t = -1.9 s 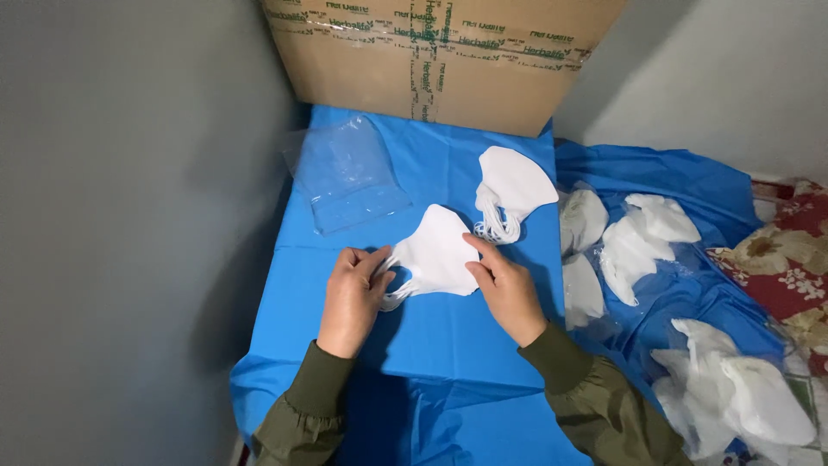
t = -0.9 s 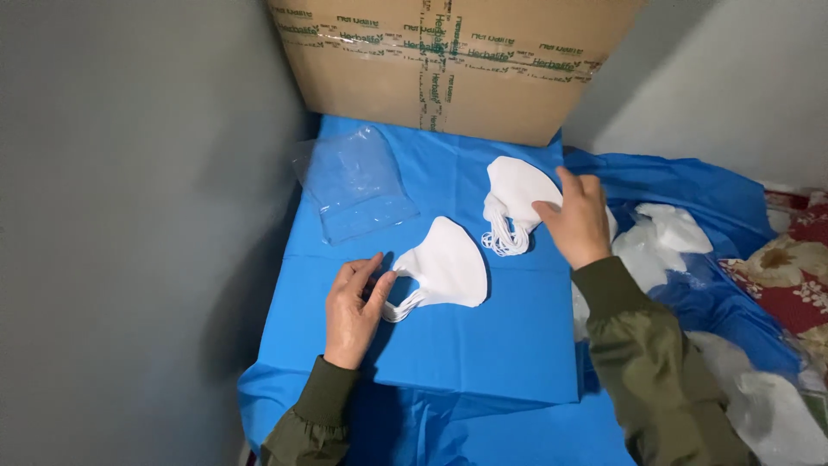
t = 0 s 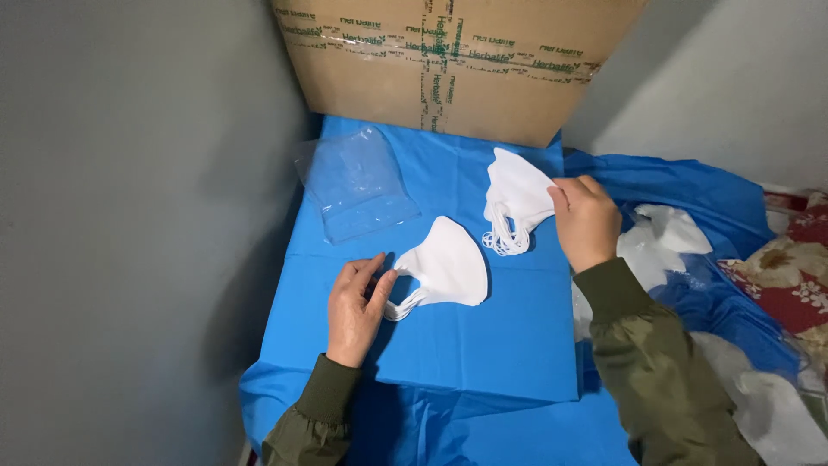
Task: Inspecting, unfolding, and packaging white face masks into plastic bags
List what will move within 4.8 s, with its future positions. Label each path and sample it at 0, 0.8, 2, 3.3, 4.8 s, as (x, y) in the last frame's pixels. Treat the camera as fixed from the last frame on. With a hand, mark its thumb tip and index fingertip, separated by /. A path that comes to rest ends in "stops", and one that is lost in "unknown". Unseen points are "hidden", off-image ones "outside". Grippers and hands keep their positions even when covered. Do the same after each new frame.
white face mask: (520, 188) (451, 255) (446, 265) (459, 289) (459, 289)
white face mask: hidden (524, 193) (524, 193) (520, 192) (461, 241)
left hand: (391, 272)/(382, 256) (396, 273)/(395, 251) (390, 283)/(393, 263) (400, 275)/(388, 254) (413, 275)/(393, 232)
right hand: (550, 187)/(555, 185) (491, 266)/(489, 235) (478, 270)/(475, 245) (539, 197)/(568, 165) (504, 257)/(504, 226)

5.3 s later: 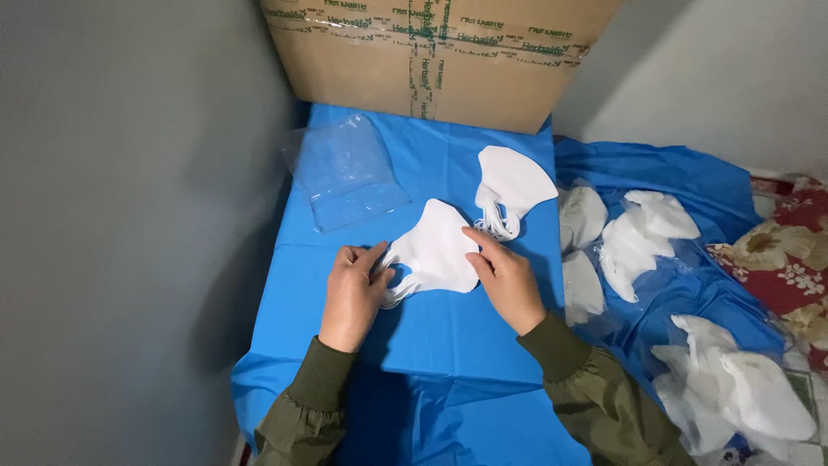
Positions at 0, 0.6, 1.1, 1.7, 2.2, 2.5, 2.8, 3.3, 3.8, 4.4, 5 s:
white face mask: (515, 180) (515, 180) (515, 180) (508, 176) (492, 199) (445, 235) (438, 244) stops
left hand: (388, 269)/(381, 245) (397, 274)/(380, 243) (381, 260)/(364, 237) (380, 258)/(365, 237) (390, 262)/(363, 218) (390, 256)/(388, 226) (385, 260)/(385, 241) (401, 269)/(386, 242) (381, 273)/(389, 251) (392, 265)/(380, 240) (391, 264)/(380, 242)
right hand: (469, 252)/(463, 225) (477, 248)/(468, 231) (520, 193)/(547, 155) (527, 186)/(539, 165) (525, 210)/(523, 201) (483, 244)/(484, 216) (473, 251)/(470, 225) (468, 255)/(456, 236) (471, 258)/(456, 246) (525, 191)/(542, 161) (523, 193)/(546, 158)

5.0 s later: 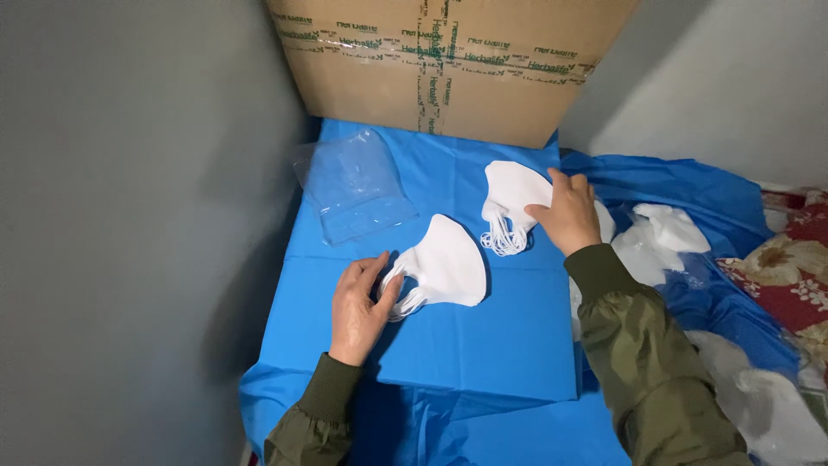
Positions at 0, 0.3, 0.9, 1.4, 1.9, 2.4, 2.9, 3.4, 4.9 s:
white face mask: (516, 193) (517, 193) (521, 190) (459, 248) (445, 259) stops
white face mask: hidden hidden hidden (522, 197) (522, 197) (522, 197) (522, 197) (522, 197) (477, 234)
left hand: (399, 278)/(388, 255) (398, 277)/(388, 255) (401, 278)/(385, 252) (407, 274)/(401, 243) (394, 275)/(389, 255) (392, 282)/(394, 262) (395, 283)/(388, 259) (388, 271)/(378, 249) (434, 278)/(397, 217)
right hand: (530, 207)/(553, 173) (529, 208)/(549, 178) (555, 188)/(554, 184) (497, 256)/(496, 228) (480, 264)/(477, 235) (476, 264)/(464, 242) (477, 263)/(464, 242) (534, 205)/(558, 174) (523, 241)/(521, 225)

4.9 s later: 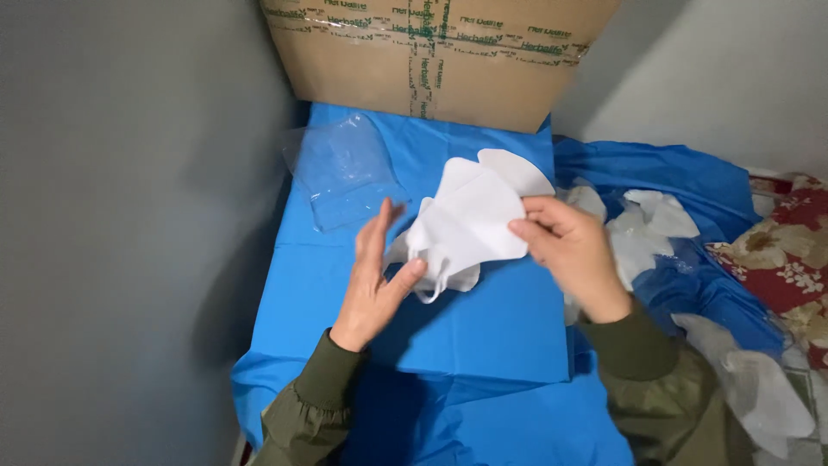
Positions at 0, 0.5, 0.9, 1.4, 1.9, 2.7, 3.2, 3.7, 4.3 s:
white face mask: (470, 217) (439, 243) (436, 247) (441, 247) (441, 247) (441, 247) (441, 247) hidden hidden
white face mask: (520, 171) (520, 171) (520, 171) (520, 171) (508, 179) (508, 177) (504, 176) (442, 236) (437, 246)
left hand: (426, 262)/(388, 201) (387, 262)/(383, 238) (383, 273)/(382, 250) (386, 262)/(370, 236) (380, 260)/(368, 238) (379, 258)/(366, 237) (385, 259)/(371, 229) (388, 250)/(384, 228) (388, 270)/(388, 248)
right hand: (516, 224)/(513, 208) (472, 251)/(469, 222) (467, 257)/(455, 241) (513, 210)/(510, 194) (520, 188)/(539, 166) (520, 190)/(538, 169) (541, 177)/(542, 171) (480, 244)/(481, 217) (472, 255)/(458, 243)

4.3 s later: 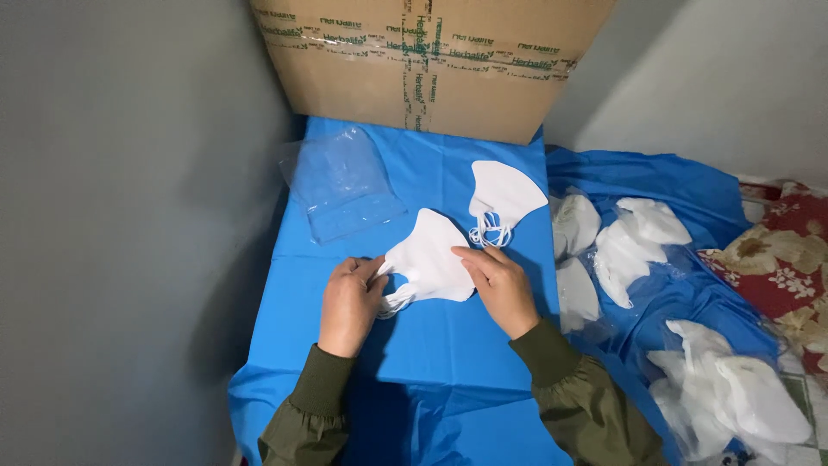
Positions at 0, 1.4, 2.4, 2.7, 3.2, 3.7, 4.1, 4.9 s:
white face mask: (506, 194) (501, 189) (498, 181) (455, 217) (436, 253) (437, 253) (444, 263) (444, 263)
left hand: (383, 280)/(384, 259) (379, 267)/(366, 249) (379, 268)/(362, 245) (426, 269)/(376, 207) (388, 272)/(380, 248) (378, 280)/(382, 259) (378, 270)/(358, 246) (375, 266)/(358, 244)
right hand: (467, 265)/(453, 253) (516, 203)/(534, 176) (533, 178)/(538, 174) (501, 227)/(499, 199) (471, 264)/(462, 242) (470, 269)/(453, 255) (516, 208)/(522, 180) (526, 184)/(529, 180)

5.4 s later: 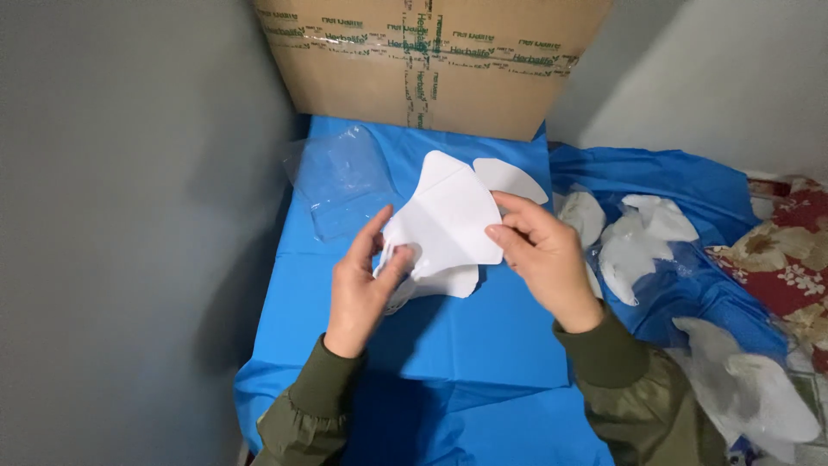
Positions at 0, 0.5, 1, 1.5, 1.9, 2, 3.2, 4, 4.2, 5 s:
white face mask: (446, 219) (436, 250) (433, 253) (437, 254) (437, 254) (437, 254) (437, 254) hidden hidden hidden
white face mask: (512, 180) (512, 180) (512, 180) (512, 180) (500, 188) (499, 188) (452, 224) (433, 253) stops
left hand: (407, 254)/(383, 210) (385, 265)/(383, 243) (382, 278)/(384, 259) (370, 263)/(358, 241) (373, 263)/(362, 242) (374, 264)/(363, 242) (417, 255)/(390, 209) (385, 275)/(380, 253) (384, 280)/(383, 259) (383, 266)/(365, 245)
right hand: (493, 228)/(492, 196) (473, 259)/(468, 231) (469, 262)/(452, 248) (522, 201)/(533, 171) (519, 201)/(536, 165) (517, 201)/(533, 169) (501, 228)/(501, 204) (468, 260)/(457, 242) (468, 263)/(454, 249) (520, 199)/(535, 171)

